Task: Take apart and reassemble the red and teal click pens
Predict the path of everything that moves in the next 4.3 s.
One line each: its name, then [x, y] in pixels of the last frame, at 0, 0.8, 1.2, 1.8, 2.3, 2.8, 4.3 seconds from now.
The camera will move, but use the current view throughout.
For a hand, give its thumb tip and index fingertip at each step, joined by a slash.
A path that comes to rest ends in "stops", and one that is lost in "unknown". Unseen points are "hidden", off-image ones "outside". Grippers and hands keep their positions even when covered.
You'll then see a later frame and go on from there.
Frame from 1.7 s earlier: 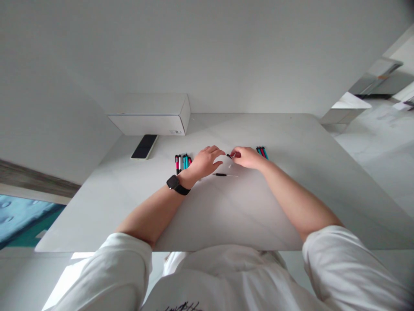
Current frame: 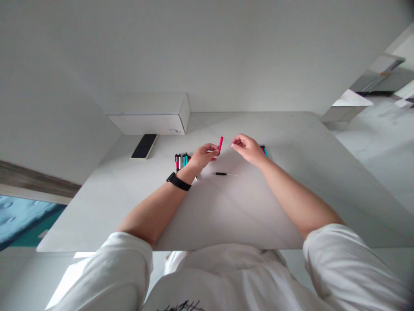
red click pen barrel: [221, 144] [226, 150] [227, 148] [235, 143] [235, 147] [232, 149] [228, 154]
black pen grip with refill: [221, 174] [221, 174] [221, 174] [222, 174] [209, 149] [208, 149] [220, 154]
left hand: [221, 151]/[218, 150] [224, 157]/[222, 156] [224, 155]/[223, 154] [223, 177]/[223, 173] [209, 152]/[211, 150] [208, 150]/[209, 149] [215, 153]/[218, 157]
right hand: [232, 146]/[232, 145] [230, 145]/[231, 143] [228, 150]/[227, 148] [236, 140]/[236, 140] [231, 149]/[230, 148] [229, 151]/[228, 150] [227, 154]/[224, 155]

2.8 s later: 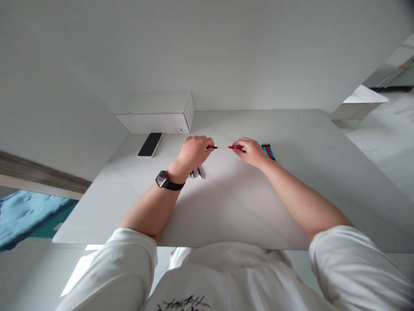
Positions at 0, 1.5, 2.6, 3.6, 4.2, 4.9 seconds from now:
red click pen barrel: [237, 148] [232, 152] stops
black pen grip with refill: [212, 148] [224, 153] [223, 153] stops
left hand: [213, 149]/[213, 148] [220, 152]/[222, 155] [219, 152]/[216, 155] [221, 155]/[221, 151] [221, 157]/[222, 154] [222, 158]/[222, 156]
right hand: [233, 149]/[232, 149] [231, 153]/[229, 153] stops

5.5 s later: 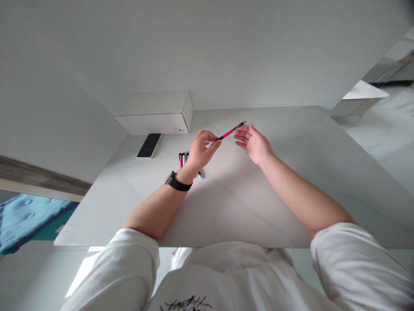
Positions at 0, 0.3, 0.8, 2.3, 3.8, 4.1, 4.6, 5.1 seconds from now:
red click pen barrel: [230, 132] [242, 141] [247, 146] [289, 122] [274, 151] stops
black pen grip with refill: [218, 140] [235, 152] [241, 158] [292, 132] [277, 159] stops
red click pen barrel: hidden [195, 161] [195, 161] [195, 161] [195, 161] [195, 161] [214, 162] [234, 170]
black pen grip: hidden hidden hidden hidden hidden [199, 173] [212, 170] [223, 167]
silver pen tip: hidden hidden hidden hidden hidden [201, 178] [211, 175] hidden
left hand: [219, 142]/[217, 141] [230, 151]/[226, 147] [226, 148]/[224, 142] [226, 165]/[226, 160] [217, 156]/[217, 152] [196, 155]/[194, 149] [211, 159]/[205, 152] [221, 167]/[221, 165]
right hand: [250, 123]/[239, 128] [251, 124]/[238, 133] [254, 128]/[247, 139] [284, 109]/[284, 113] [271, 139]/[271, 133] [249, 145]/[246, 143] [239, 149]/[236, 149] [232, 163]/[227, 161]

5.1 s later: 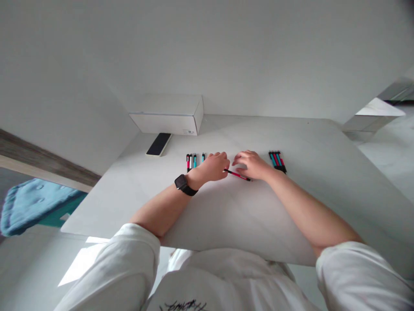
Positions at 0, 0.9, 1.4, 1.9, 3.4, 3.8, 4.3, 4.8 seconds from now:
red click pen barrel: [241, 176] [239, 162] [236, 161] [237, 159] [236, 159] [238, 160] [240, 159] [256, 159]
black pen grip: [229, 172] [229, 161] [228, 161] [229, 159] [229, 159] [228, 160] stops
left hand: [227, 172]/[227, 170] [231, 165]/[230, 161] [230, 163]/[228, 162] [231, 162]/[230, 161] [230, 161]/[229, 161] [229, 161]/[229, 161] [226, 161]/[230, 161] [225, 161]/[228, 160]
right hand: [238, 168]/[234, 166] [236, 162]/[235, 164] [235, 163]/[235, 162] [237, 161]/[235, 159] [236, 161]/[235, 159] [236, 161]/[236, 161] [244, 161]/[237, 158] [258, 160]/[252, 161]

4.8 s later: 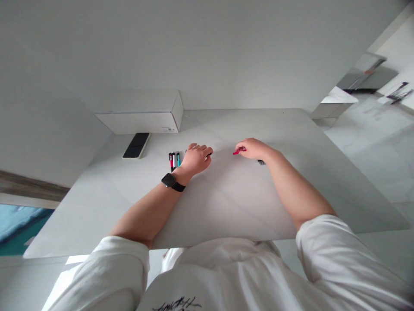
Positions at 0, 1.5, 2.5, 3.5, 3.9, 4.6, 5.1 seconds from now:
red click pen barrel: [239, 151] [239, 158] stops
thin white ink refill: [217, 152] [219, 151] [223, 149] [230, 157] [230, 160] stops
small pen spring: hidden hidden hidden hidden hidden [218, 154] [226, 157]
right hand: [240, 152]/[235, 154] [237, 154]/[237, 151] [230, 150]/[230, 151] [229, 144]/[232, 148] [227, 148]/[229, 151] [218, 153]/[219, 155] [227, 154]/[225, 156]

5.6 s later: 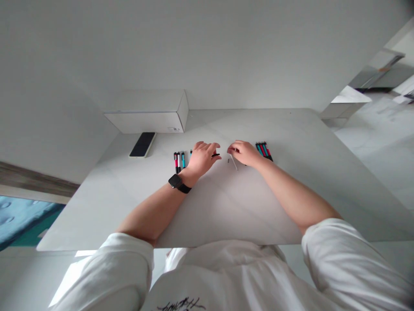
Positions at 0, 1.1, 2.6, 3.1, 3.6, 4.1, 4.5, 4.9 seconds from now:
black pen grip: [216, 155] [221, 148] [225, 143] [225, 148] [223, 153] [220, 162] stops
silver pen tip: hidden hidden [212, 147] [215, 158] [214, 161] stops
left hand: [221, 158]/[220, 149] [217, 149]/[217, 149] [212, 148]/[213, 147] [210, 159]/[214, 162] [209, 161]/[213, 161] [209, 163]/[208, 162] [202, 153]/[203, 153] [202, 139]/[195, 148]
right hand: [228, 152]/[227, 153] [227, 149]/[226, 154] [231, 144]/[231, 143] [230, 147]/[230, 147] [229, 151]/[227, 151] [225, 158]/[223, 158] [224, 156]/[221, 155] [242, 136]/[242, 139]

